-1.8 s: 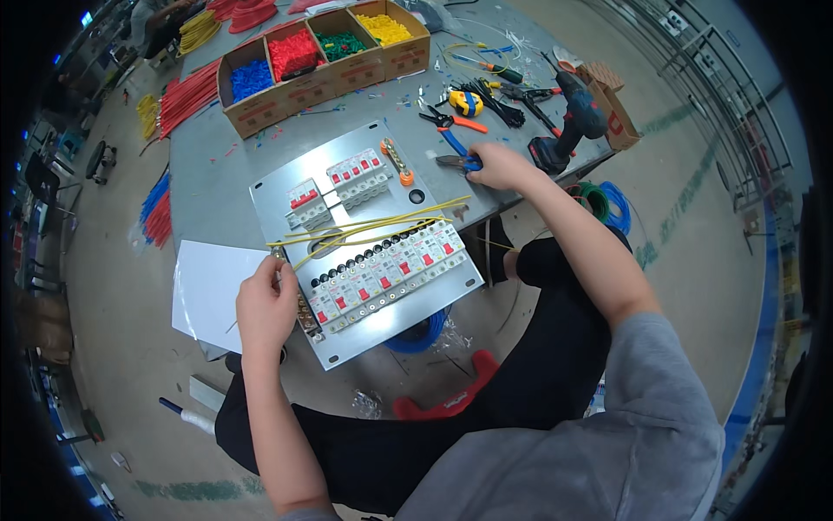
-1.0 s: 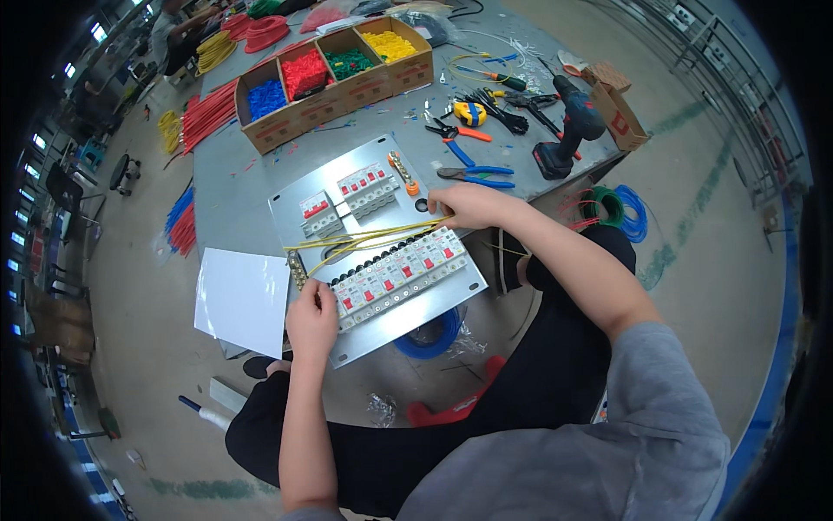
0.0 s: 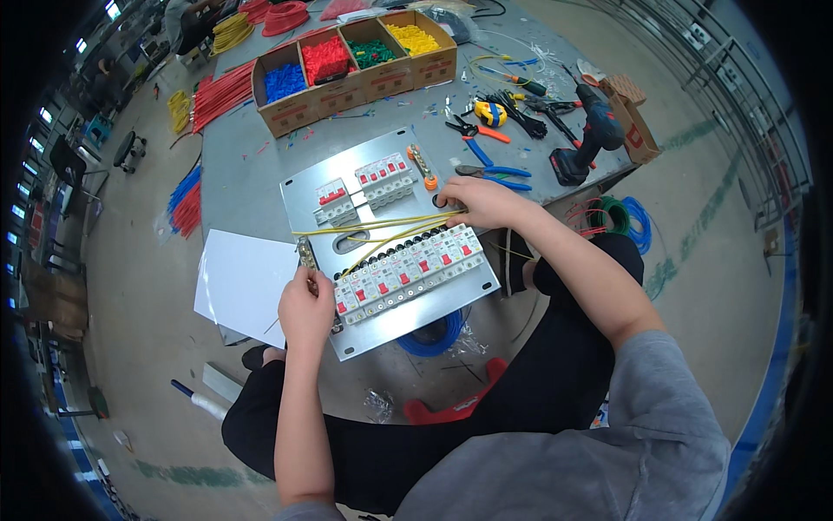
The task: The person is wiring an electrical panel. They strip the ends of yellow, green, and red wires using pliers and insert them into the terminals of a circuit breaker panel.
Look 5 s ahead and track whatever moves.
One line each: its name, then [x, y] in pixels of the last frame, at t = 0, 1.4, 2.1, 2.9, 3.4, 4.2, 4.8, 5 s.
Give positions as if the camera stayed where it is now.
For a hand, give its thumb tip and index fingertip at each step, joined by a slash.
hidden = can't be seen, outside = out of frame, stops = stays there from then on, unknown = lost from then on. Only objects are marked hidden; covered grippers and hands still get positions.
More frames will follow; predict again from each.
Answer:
short yellow wire: [397, 236] [394, 154] [409, 219] [431, 221] [427, 217] [432, 218] [428, 220] [423, 214]
thin reddish wire scrap: [275, 322] hidden [255, 216] stops
left hand: [321, 276]/[317, 285] [205, 226]/[219, 214] [371, 267]/[382, 272] [400, 291]/[398, 330] [392, 285]/[396, 324] [398, 286]/[399, 323] [393, 285]/[395, 325] [391, 282]/[396, 318]
right hand: [451, 223]/[447, 209] [462, 158]/[463, 167] [437, 186]/[438, 183] [447, 162]/[430, 177] [448, 165]/[434, 171] [454, 163]/[437, 170] [446, 167]/[427, 188] [417, 212]/[409, 214]

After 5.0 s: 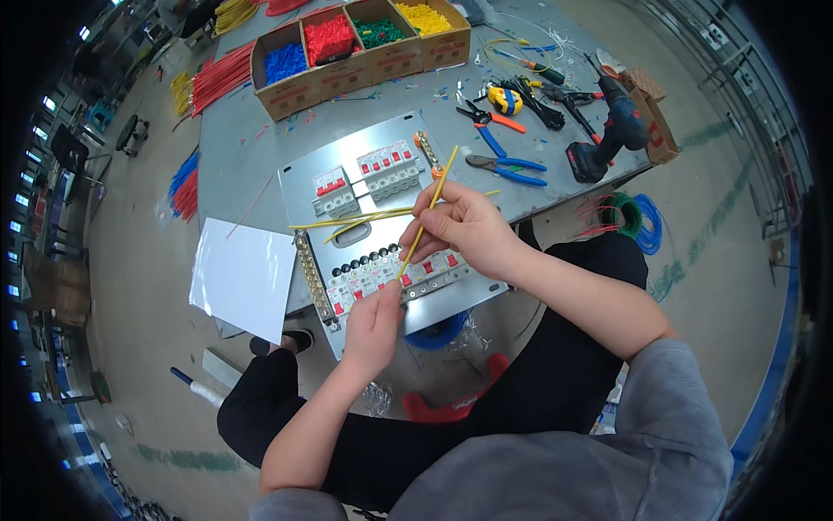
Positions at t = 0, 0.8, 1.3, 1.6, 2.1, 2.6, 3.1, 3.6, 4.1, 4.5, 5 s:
short yellow wire: [428, 212] [394, 213] [403, 201] [401, 203] [418, 209] [432, 204] [439, 196] [439, 199] [487, 193] [431, 227] [424, 229]
left hand: [392, 284]/[396, 320] [384, 284]/[393, 323] [391, 291]/[399, 328] [397, 292]/[403, 327] [394, 293]/[400, 322] [399, 286]/[410, 316] [398, 288]/[410, 309] [393, 282]/[402, 317] [386, 287]/[385, 315] [341, 256]/[341, 249] [336, 245]/[335, 244]
right hand: [422, 211]/[413, 211] [427, 211]/[419, 197] [422, 219]/[418, 207] [443, 190]/[434, 184] [449, 181]/[444, 179] [406, 266]/[410, 247] [408, 259]/[412, 243] [431, 208]/[420, 210] [464, 162]/[449, 169] [474, 200]/[478, 195] [456, 211]/[455, 203]

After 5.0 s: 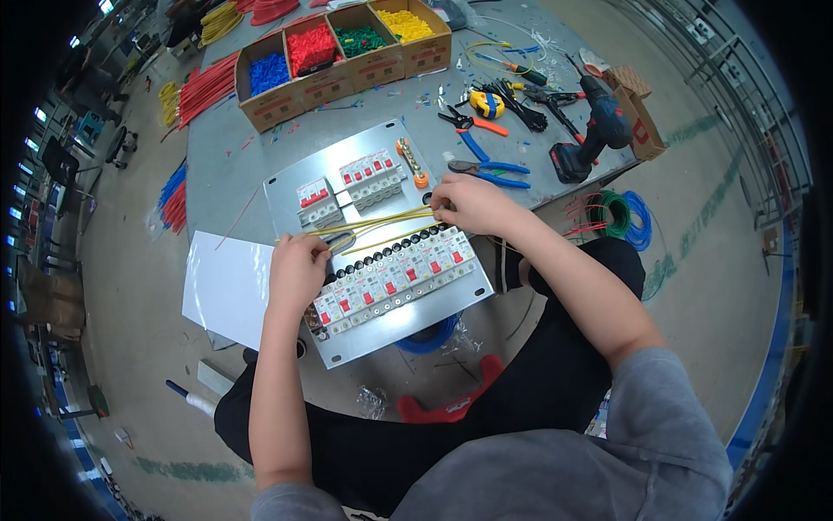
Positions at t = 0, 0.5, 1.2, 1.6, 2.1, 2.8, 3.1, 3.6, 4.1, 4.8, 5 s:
medium-length yellow wire: [385, 221] [400, 208] [417, 186] [419, 178] [429, 199] [423, 208] [426, 210] [427, 210] [418, 205] [417, 196] [420, 195]
left hand: [323, 254]/[322, 252] [352, 267]/[347, 280] [383, 278]/[387, 298] [380, 277]/[384, 299] [388, 298]/[390, 326] [387, 306]/[385, 337] [388, 309]/[389, 339] [394, 307]/[394, 325] [386, 303]/[386, 321] [374, 298]/[373, 337] [375, 298]/[373, 337]
right hand: [441, 216]/[439, 209] [448, 167]/[454, 157] [396, 219]/[398, 185] [404, 192]/[412, 155] [455, 138]/[441, 125] [457, 129]/[449, 129] [462, 124]/[447, 128] [448, 133]/[439, 140] [418, 183]/[409, 178] [412, 191]/[408, 182] [424, 174]/[413, 167]

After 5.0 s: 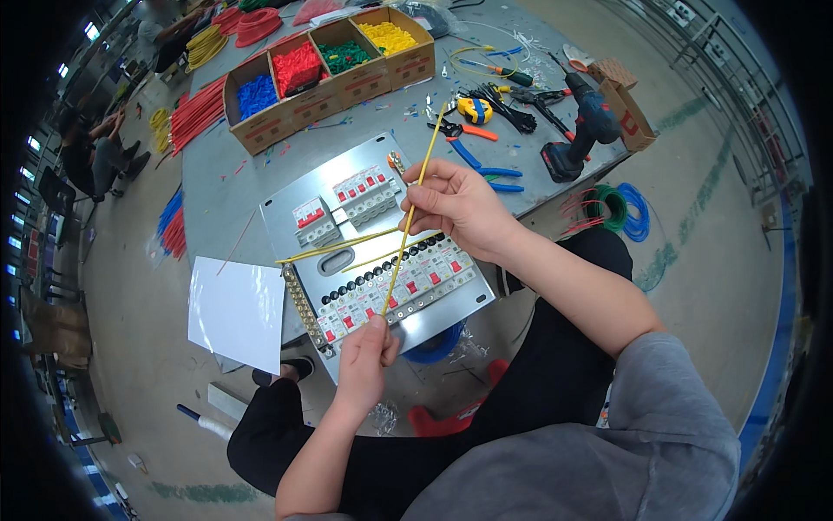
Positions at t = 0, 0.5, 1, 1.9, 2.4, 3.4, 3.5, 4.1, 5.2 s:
medium-length yellow wire: [411, 210] [410, 201] [437, 208] [446, 229] [421, 224] [462, 200] [458, 200] [386, 236] [377, 260]
left hand: [376, 313]/[378, 352] [377, 319]/[380, 356] [388, 334]/[389, 358] [394, 340]/[389, 363] [377, 316]/[377, 353] [390, 293]/[389, 334] [390, 294]/[390, 335] [318, 296]/[322, 290] [314, 256]/[313, 253]
right hand: [414, 188]/[404, 181] [392, 227]/[383, 221] [440, 150]/[433, 131] [471, 126]/[450, 142] [416, 183]/[407, 198] [403, 265]/[404, 259] [405, 257]/[404, 254] [465, 175]/[467, 191] [449, 211]/[447, 203]

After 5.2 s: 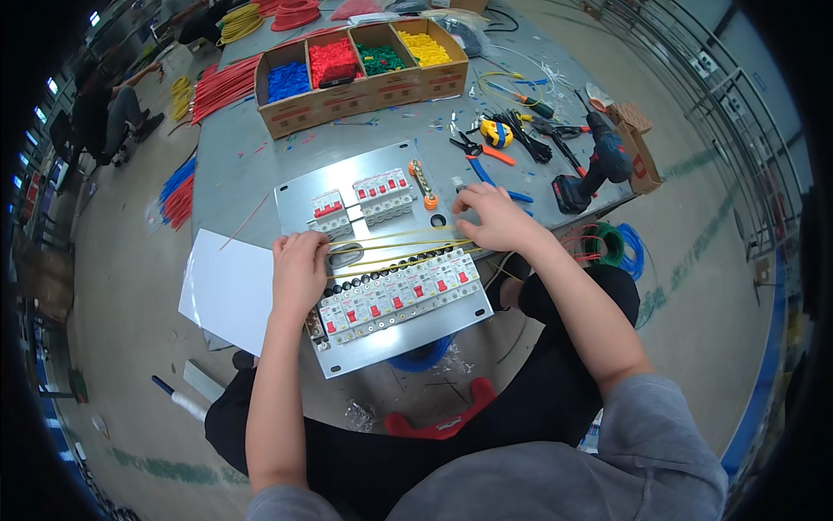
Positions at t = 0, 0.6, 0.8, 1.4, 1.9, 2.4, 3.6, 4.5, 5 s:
long yellow wire: [384, 237] [428, 168] [463, 181] [447, 154] [445, 166] [452, 184] [445, 220] [445, 229] [396, 254]
left hand: [324, 246]/[324, 244] [357, 274]/[363, 291] [386, 280]/[391, 298] [389, 278]/[392, 303] [383, 284]/[377, 301] [380, 292]/[371, 307] [368, 318]/[356, 328] [367, 319]/[355, 329] [315, 284]/[311, 268]
right hand: [462, 225]/[461, 216] [465, 198]/[468, 184] [436, 216]/[423, 216] [400, 223]/[400, 211] [419, 189]/[408, 182] [461, 156]/[455, 145] [515, 127]/[499, 127] [524, 126]/[505, 131] [482, 219]/[485, 215]

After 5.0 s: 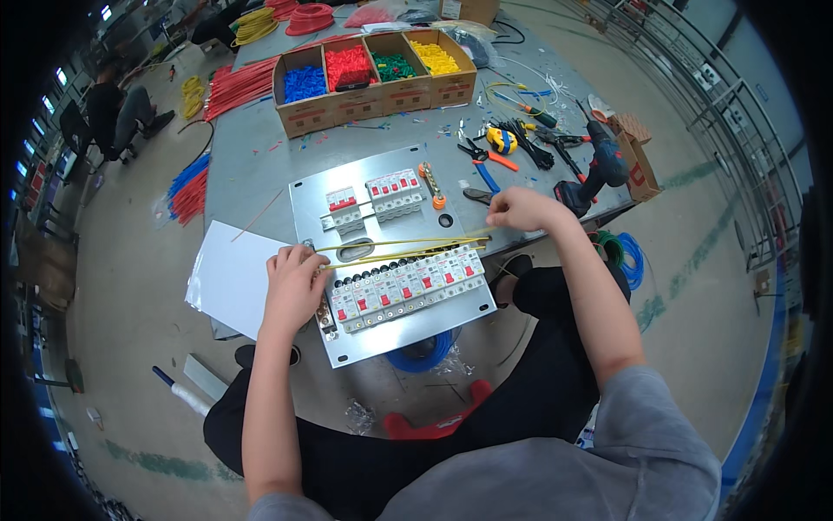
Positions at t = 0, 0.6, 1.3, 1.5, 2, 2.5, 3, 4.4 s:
short yellow wire: [404, 257] [407, 256] [406, 239] [409, 250] stops
medium-length yellow wire: [406, 253] [408, 254] [406, 237] [417, 235] stops
long yellow wire: [406, 250] [403, 254] [401, 237] [392, 240] stops
left hand: [327, 275]/[324, 260] [347, 266]/[343, 260] [354, 262]/[349, 248] [349, 253]/[343, 237] [481, 397]/[483, 347] [476, 424]/[475, 383] [442, 362]/[440, 320] [425, 334]/[446, 301]
right hand: [488, 220]/[492, 217] [457, 245]/[465, 242] [457, 225]/[461, 224] [457, 220]/[458, 206] [412, 404]/[384, 363] [435, 419]/[429, 403] [448, 366]/[416, 332] [498, 316]/[485, 315]

